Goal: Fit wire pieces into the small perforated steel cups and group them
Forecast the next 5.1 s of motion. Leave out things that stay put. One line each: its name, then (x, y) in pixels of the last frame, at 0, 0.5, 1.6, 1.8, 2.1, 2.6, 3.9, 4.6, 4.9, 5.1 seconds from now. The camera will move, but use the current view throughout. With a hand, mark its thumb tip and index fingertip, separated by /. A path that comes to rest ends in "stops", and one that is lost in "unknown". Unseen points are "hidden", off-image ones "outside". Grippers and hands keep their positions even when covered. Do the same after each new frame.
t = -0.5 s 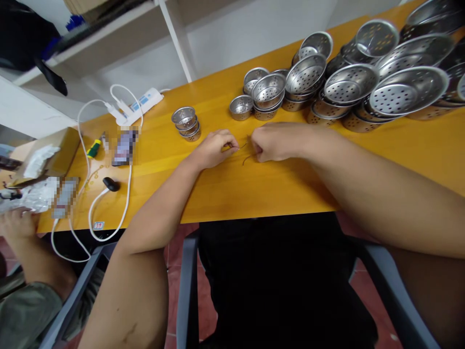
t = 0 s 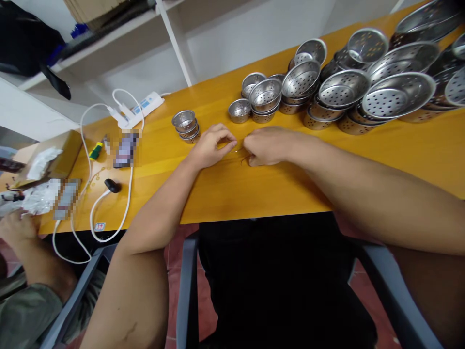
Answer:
small perforated steel cup: (184, 121) (184, 121) (188, 116) (187, 113) (188, 112) (192, 113) (225, 125) stops
thin wire piece: (238, 149) (236, 131) (245, 115) (244, 115) (244, 114) (245, 112) (246, 105) (240, 113) (237, 118) (236, 119)
left hand: (234, 143)/(234, 145) (233, 136)/(233, 139) (203, 116)/(190, 110) (204, 112)/(188, 107) (206, 112)/(192, 105) (214, 115)/(189, 96) (235, 142)/(222, 110) (240, 138)/(225, 108) (241, 141)/(225, 112) (243, 143)/(227, 111)
right hand: (248, 160)/(252, 156) (238, 134)/(233, 132) (229, 110)/(234, 109) (231, 108)/(234, 110) (231, 108)/(234, 110) (225, 117)/(233, 102) (232, 106)/(240, 105) (226, 118)/(238, 117) (227, 124)/(235, 122) (226, 124)/(234, 120)

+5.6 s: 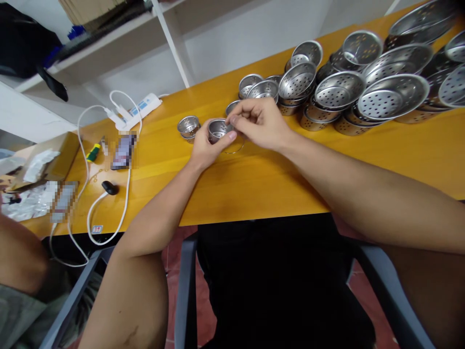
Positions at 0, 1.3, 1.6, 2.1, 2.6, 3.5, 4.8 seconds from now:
small perforated steel cup: (219, 131) (220, 129) (214, 125) (217, 126) (225, 116) (219, 124) (219, 124)
left hand: (233, 137)/(226, 124) (233, 144)/(225, 118) (229, 138)/(217, 115) (233, 142)/(219, 111) (227, 132)/(214, 110) (205, 119)/(181, 106) (199, 123)/(186, 116)
right hand: (217, 122)/(228, 125) (217, 135)/(228, 121) (222, 129)/(223, 124) (221, 142)/(215, 134) (226, 125)/(219, 123) (230, 132)/(218, 124) (248, 159)/(249, 158)

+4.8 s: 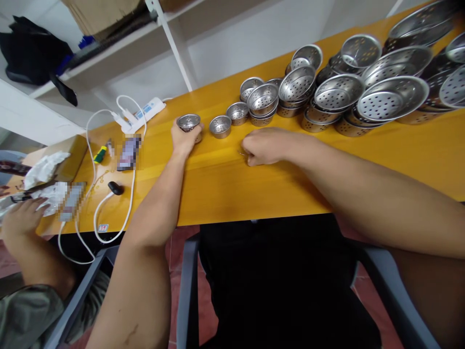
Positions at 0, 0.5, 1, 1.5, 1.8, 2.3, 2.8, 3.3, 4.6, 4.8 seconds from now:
small perforated steel cup: (188, 123) (189, 123) (191, 118) (199, 117) (214, 126) (224, 130) (219, 132) (222, 133) (218, 128) (218, 128)
thin wire piece: (243, 153) (239, 144) (242, 129) (244, 129) (240, 132) (236, 123) (226, 130) (229, 133) hidden hidden
left hand: (202, 125)/(189, 119) (204, 124)/(188, 118) (210, 122)/(185, 105) (212, 133)/(193, 105) (228, 141)/(210, 112) (241, 151)/(223, 114) (230, 145)/(225, 120) (236, 150)/(229, 121) (230, 139)/(217, 116) (231, 140)/(217, 115)
right hand: (250, 160)/(251, 160) (246, 150)/(244, 147) (227, 122)/(229, 120) (228, 116)/(235, 115) (224, 120)/(231, 119) (220, 119)/(231, 122) (221, 129)/(225, 126) (224, 137)/(235, 132) (224, 135)/(224, 122) (224, 137)/(220, 121)

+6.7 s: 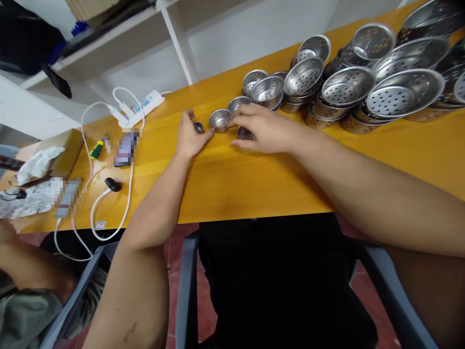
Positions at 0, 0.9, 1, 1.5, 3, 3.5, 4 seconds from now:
small perforated steel cup: (246, 133) (249, 128) (250, 124) hidden (252, 131) (237, 139) (237, 139)
small perforated steel cup: (197, 128) (208, 116) (217, 121) (219, 124) (199, 112) stops
left hand: (216, 131)/(194, 113) (227, 131)/(205, 100) (232, 136)/(214, 104) (235, 138)/(222, 111) (208, 116)/(197, 105) (211, 115)/(200, 102) (212, 115)/(200, 104)
right hand: (232, 144)/(223, 132) (231, 134)/(227, 129) (229, 127)/(223, 121) (227, 134)/(213, 120) (236, 105)/(242, 119) (249, 100)/(227, 119) (266, 84)/(238, 107)

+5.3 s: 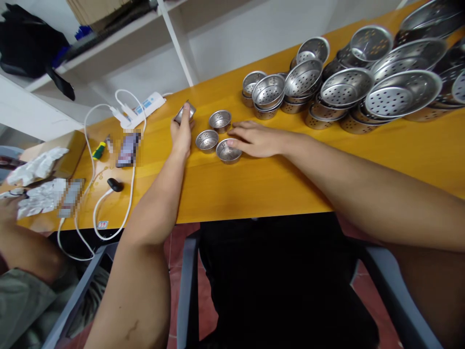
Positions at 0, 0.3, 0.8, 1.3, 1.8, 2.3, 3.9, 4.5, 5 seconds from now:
small perforated steel cup: (229, 150) (227, 153) (223, 154) (209, 170) stops
small perforated steel cup: hidden (197, 115) (198, 114) (185, 108) (168, 112) (175, 111) (181, 113) (183, 114) (186, 113)
stack of perforated steel cups: (268, 95) (268, 95) (268, 95) (268, 95) (268, 95) (268, 95) (223, 123) stops
right hand: (225, 145)/(223, 138) (221, 157)/(220, 143) (218, 146)/(221, 132) (227, 137)/(230, 131) (221, 163)/(225, 131) (224, 157)/(228, 135) (233, 120)/(234, 105) (254, 115)/(258, 104) unknown

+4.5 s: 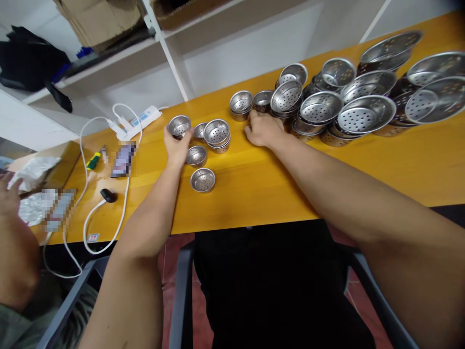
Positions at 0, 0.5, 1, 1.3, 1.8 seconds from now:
thin wire piece: hidden hidden hidden (221, 191) (213, 199)

